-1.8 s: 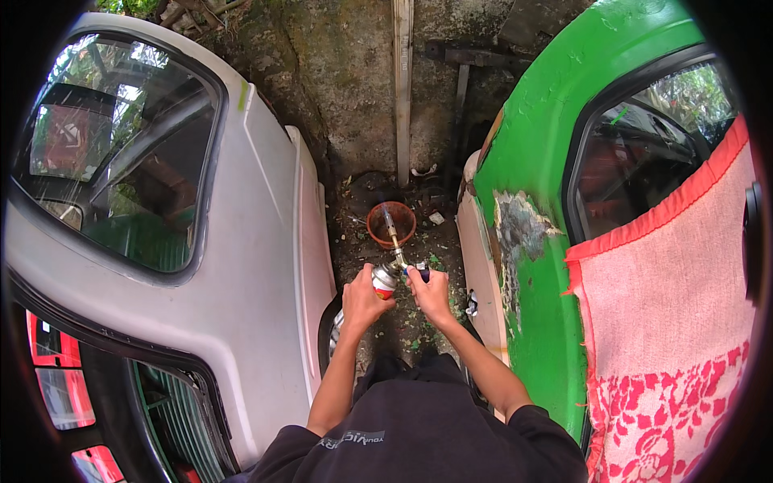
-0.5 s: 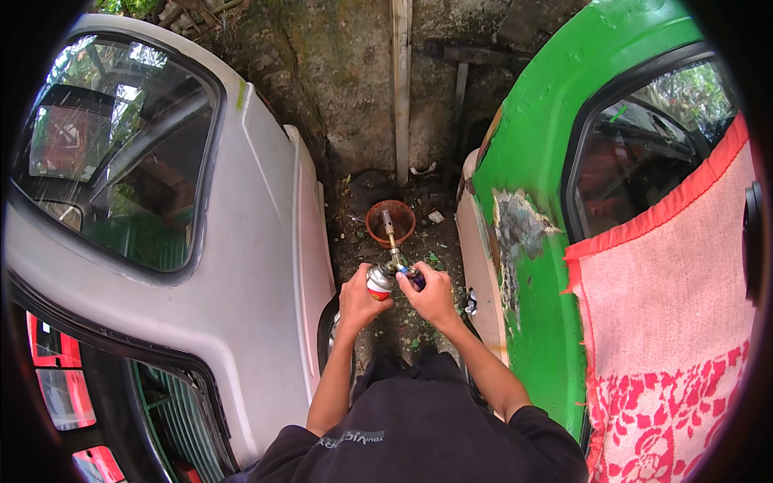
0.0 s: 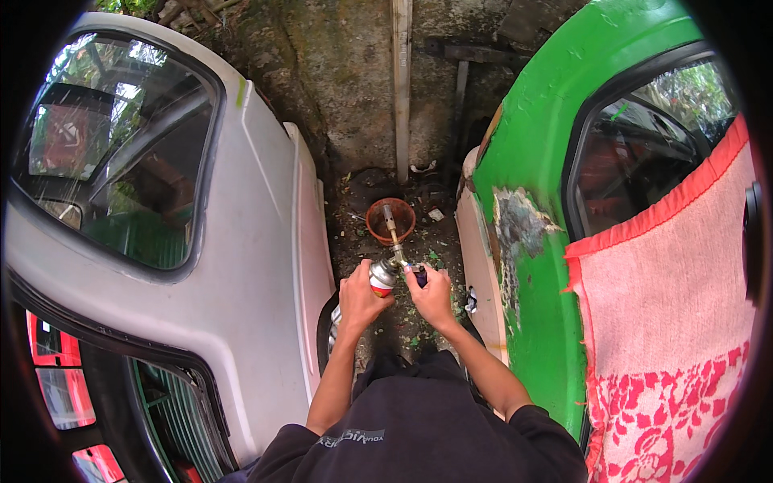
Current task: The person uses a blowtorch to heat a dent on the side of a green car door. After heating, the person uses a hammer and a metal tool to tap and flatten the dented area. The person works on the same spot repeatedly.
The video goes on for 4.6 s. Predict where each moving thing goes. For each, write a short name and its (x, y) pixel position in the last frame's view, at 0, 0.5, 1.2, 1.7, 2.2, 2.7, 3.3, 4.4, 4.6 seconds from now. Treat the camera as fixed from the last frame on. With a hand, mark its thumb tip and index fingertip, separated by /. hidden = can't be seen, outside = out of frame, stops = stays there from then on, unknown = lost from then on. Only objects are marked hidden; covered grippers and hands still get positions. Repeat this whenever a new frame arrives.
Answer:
gas canister blowtorch with blue knob: (382, 277) (380, 276) (368, 277) (373, 273) (378, 272) (376, 287) (375, 305) stops
small dark purple lighter: (420, 277) (417, 278) (414, 275) (413, 277) (413, 274) (425, 261) (408, 238) (409, 245) (413, 248)
right hand: (408, 269)/(415, 279) (405, 273)/(414, 275) (396, 268)/(401, 280) (406, 257)/(404, 274) (402, 269)/(409, 270) (426, 247)/(424, 272) (415, 222)/(410, 246) (415, 231)/(409, 253) (419, 235)/(411, 259)

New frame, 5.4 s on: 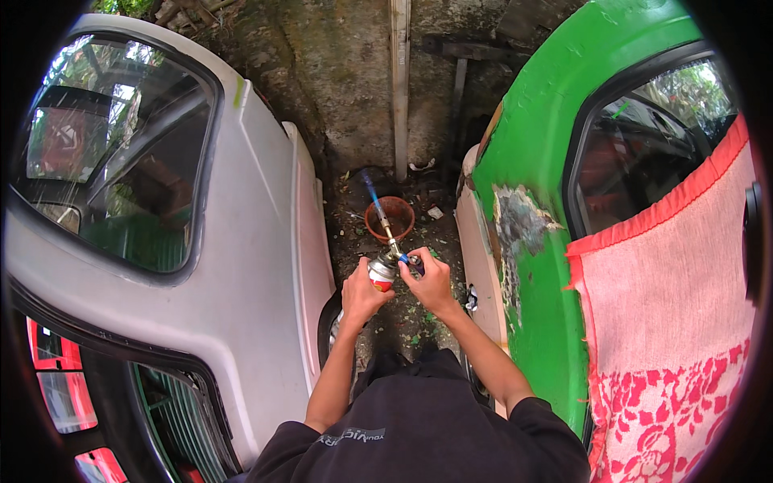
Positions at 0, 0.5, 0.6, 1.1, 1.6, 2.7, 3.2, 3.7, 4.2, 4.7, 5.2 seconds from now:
gas canister blowtorch with blue knob: (382, 272) (384, 273) (384, 273) (383, 273) (383, 272) (384, 274) (384, 275) (373, 280) (413, 274) (443, 262) (451, 253)
small dark purple lighter: (418, 264) (423, 264) (424, 264) (424, 264) (424, 263) (427, 264) (427, 265) (470, 276) (480, 299) (497, 282) (496, 292)
left hand: (391, 291)/(369, 265) (391, 292)/(370, 265) (392, 291)/(371, 265) (391, 290)/(370, 266) (391, 290)/(371, 265) (392, 295)/(371, 266) (394, 294)/(372, 267) (385, 298)/(380, 277) (421, 290)/(424, 274) (454, 270)/(451, 257) (467, 256)/(460, 250)
right hand: (403, 263)/(413, 258) (405, 260)/(414, 261) (405, 260)/(414, 262) (406, 261)/(413, 261) (405, 261)/(415, 262) (408, 262)/(412, 268) (409, 261)/(413, 267) (462, 268)/(460, 277) (475, 299)/(472, 300) (493, 285)/(487, 284) (494, 296)/(487, 296)

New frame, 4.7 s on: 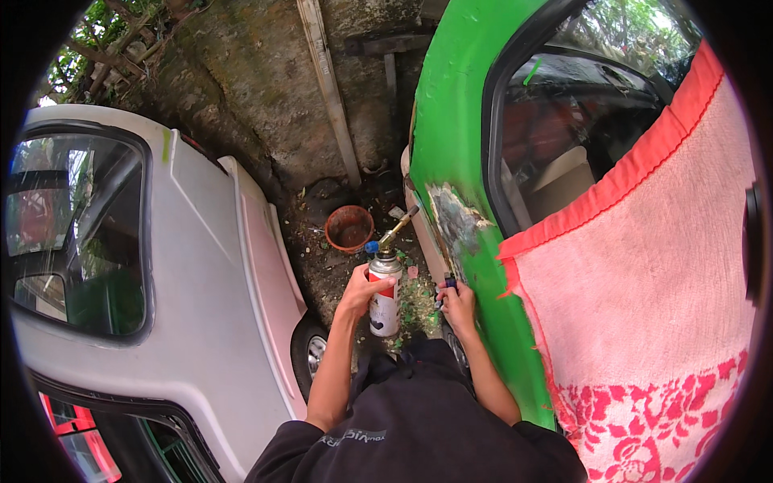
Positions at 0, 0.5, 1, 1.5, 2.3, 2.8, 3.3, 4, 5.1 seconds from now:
gas canister blowtorch with blue knob: (384, 275) (389, 265) (386, 263) (381, 253) (383, 252) (383, 251) (385, 249) (384, 248) (388, 261)
left hand: (394, 282)/(393, 267) (405, 266)/(400, 260) (399, 266)/(396, 259) (395, 254)/(392, 250) (395, 257)/(392, 250) (397, 257)/(393, 249) (398, 256)/(395, 247) (397, 254)/(394, 248) (401, 273)/(396, 260)

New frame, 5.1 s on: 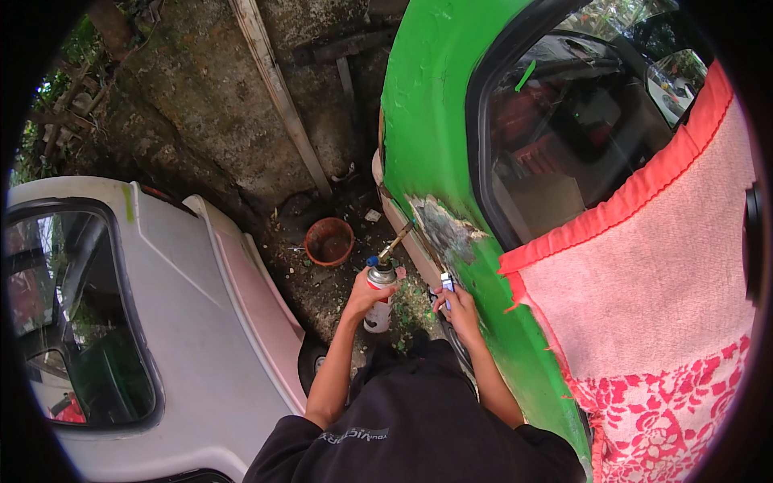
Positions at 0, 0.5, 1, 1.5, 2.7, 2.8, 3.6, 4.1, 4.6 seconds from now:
gas canister blowtorch with blue knob: (380, 279) (374, 280) (369, 275) (370, 272) (364, 273) (361, 270) stops
small dark purple lighter: (448, 284) (449, 282) (446, 282) (445, 281) (445, 284) (445, 281) (446, 281) (445, 280) (433, 268)
left hand: (396, 289)/(389, 276) (388, 291)/(380, 277) (386, 290)/(379, 268) (387, 285)/(375, 266) (380, 286)/(371, 267) (378, 283)/(369, 263) (377, 279)/(370, 263) (377, 277)/(371, 262) (376, 279)/(357, 254)
right hand: (446, 289)/(437, 291) (447, 288)/(437, 291) (444, 287)/(435, 289) (442, 286)/(434, 287) (443, 289)/(434, 292) (445, 287)/(434, 291) (444, 286)/(435, 287) (444, 286)/(433, 291) (426, 272)/(424, 274)

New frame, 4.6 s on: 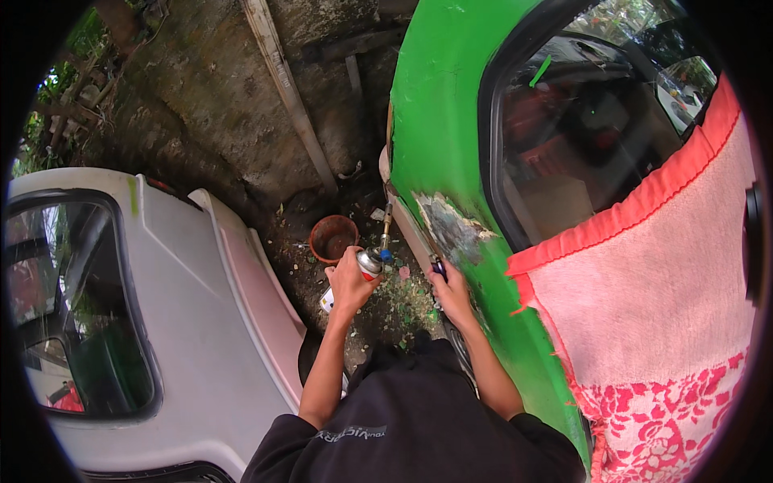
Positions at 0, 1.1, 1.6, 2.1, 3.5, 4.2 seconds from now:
gas canister blowtorch with blue knob: (367, 264) (350, 273) (353, 274) (353, 274) (372, 272) (365, 272)
small dark purple lighter: (438, 268) (382, 267) (384, 269) (384, 268) (451, 295) (451, 292)
left hand: (380, 278)/(361, 252) (363, 287)/(339, 259) (365, 288)/(343, 260) unknown
right hand: (431, 272)/(428, 274) (373, 268)/(384, 267) (379, 274)/(388, 268) (379, 276)/(388, 267) (443, 293)/(449, 291) (441, 289)/(447, 289)

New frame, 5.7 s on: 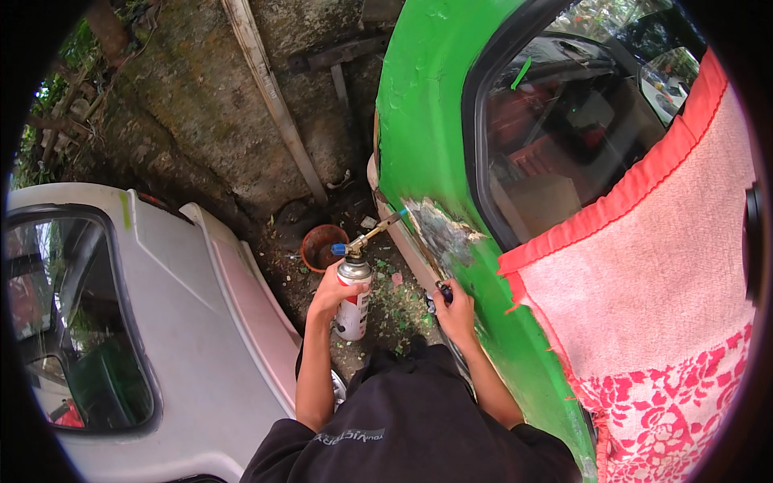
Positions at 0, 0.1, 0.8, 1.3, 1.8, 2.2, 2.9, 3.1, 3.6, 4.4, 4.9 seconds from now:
gas canister blowtorch with blue knob: (354, 277) (354, 277) (356, 278) (356, 279) (359, 283) (363, 282) (370, 287) (372, 288) (367, 286) (371, 292) (372, 299)
small dark purple lighter: (446, 292) (446, 292) (443, 296) (446, 301) (445, 312) (450, 313) (455, 314) (455, 312) (453, 312) (451, 314) (449, 317)
left hand: (368, 288)/(364, 269) (367, 288)/(366, 269) (370, 293)/(368, 269) (371, 295)/(368, 272) (377, 296)/(369, 265) (381, 292)/(370, 264) (391, 295)/(375, 269) (393, 296)/(378, 268) (389, 294)/(373, 266) (391, 303)/(378, 270) (392, 313)/(378, 277)
right hand: (437, 291)/(442, 289) (437, 291)/(442, 289) (434, 295)/(440, 292) (437, 300)/(443, 299) (437, 310)/(444, 309) (442, 313)/(447, 310) (447, 313)/(452, 310) (447, 312)/(452, 310) (444, 312)/(448, 309) (442, 313)/(446, 310) (441, 317)/(446, 316)

